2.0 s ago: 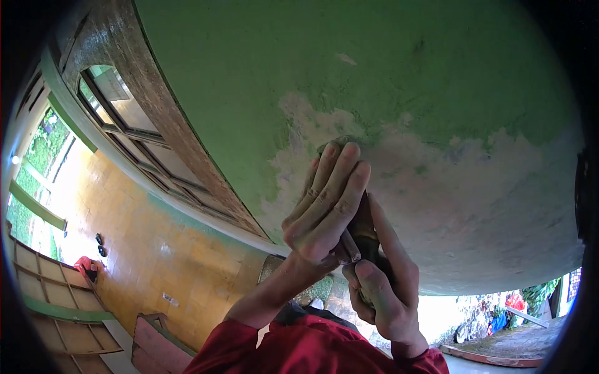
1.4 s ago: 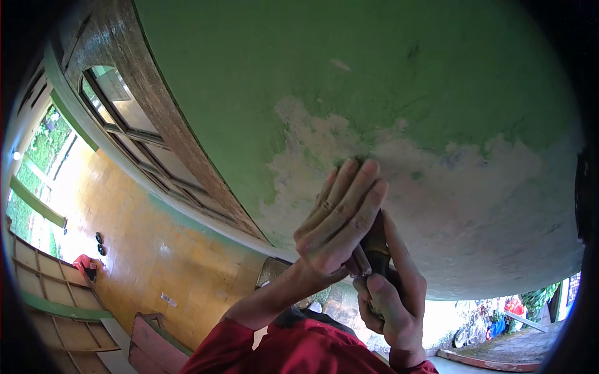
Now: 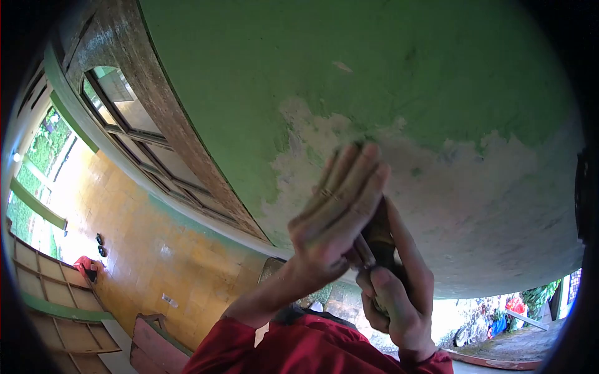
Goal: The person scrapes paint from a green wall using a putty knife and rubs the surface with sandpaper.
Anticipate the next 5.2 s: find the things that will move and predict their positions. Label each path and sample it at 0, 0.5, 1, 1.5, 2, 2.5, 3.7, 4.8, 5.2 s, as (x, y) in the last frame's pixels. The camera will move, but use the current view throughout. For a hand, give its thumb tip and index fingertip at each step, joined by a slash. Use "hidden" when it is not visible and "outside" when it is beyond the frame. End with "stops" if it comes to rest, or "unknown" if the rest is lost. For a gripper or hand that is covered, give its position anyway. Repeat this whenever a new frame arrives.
metal putty knife: (379, 237) (383, 239) (378, 235) (374, 224) (372, 295) (357, 269) (385, 201) (380, 211) (370, 211)
rolled sandpaper: (362, 252) (364, 254) (359, 248) (353, 237) (328, 267) (312, 284) (351, 233) (352, 242) (349, 242)
left hand: (375, 202)/(381, 158) (379, 207)/(386, 160) (375, 200)/(378, 153) (367, 185)/(372, 139) (288, 295)/(292, 283) (314, 260)/(314, 222) (362, 190)/(360, 137) (361, 202)/(362, 146) (359, 202)/(355, 141)
right hand: (384, 270)/(388, 202) (381, 272)/(384, 208) (379, 267)/(387, 202) (367, 254)/(370, 189) (373, 310)/(372, 294) (380, 297)/(368, 262) (405, 243)/(400, 172) (400, 264)/(395, 201) (388, 261)/(385, 199)

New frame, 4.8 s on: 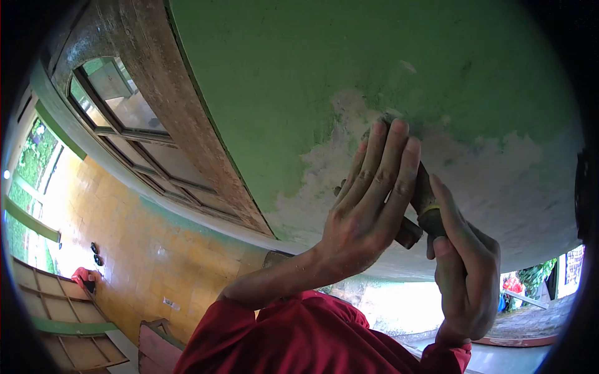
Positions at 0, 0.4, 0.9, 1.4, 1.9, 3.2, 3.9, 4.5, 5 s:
metal putty knife: (425, 198) (418, 198) (417, 200) (418, 208) (383, 205) (370, 192) (350, 199) (363, 186) (359, 194)
rolled sandpaper: (401, 229) (398, 229) (400, 227) (351, 216) (305, 206) (337, 152) (316, 165) (324, 147) (320, 154)
right hand: (446, 245)/(437, 189) (438, 242)/(431, 187) (437, 242)/(432, 180) (432, 238)/(428, 177) (382, 245)/(400, 196) (356, 241)/(386, 179) (346, 245)/(364, 192) (349, 234)/(365, 178) (347, 240)/(366, 181)

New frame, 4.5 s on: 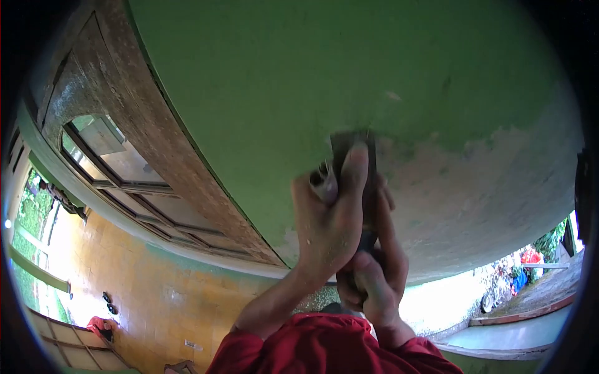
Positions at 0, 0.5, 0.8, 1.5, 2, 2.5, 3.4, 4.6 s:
metal putty knife: (367, 213) (364, 221) (366, 217) (364, 220) (373, 224) (379, 226) (384, 222) (374, 198)
rolled sandpaper: (325, 185) (322, 192) (323, 187) (320, 188) (335, 185) (341, 183) (346, 184) (326, 159)
left hand: (358, 160)/(369, 191) (357, 163)/(370, 192) (355, 155)/(372, 188) (353, 153)/(369, 188) (369, 153)/(380, 191) (379, 150)/(390, 189) (382, 153)/(399, 195) (361, 130)/(380, 170)
right hand: (361, 259)/(367, 203) (360, 266)/(368, 206) (362, 262)/(371, 202) (355, 263)/(368, 201) (361, 259)/(383, 200) (363, 261)/(384, 206) (373, 262)/(390, 207) (360, 248)/(377, 183)

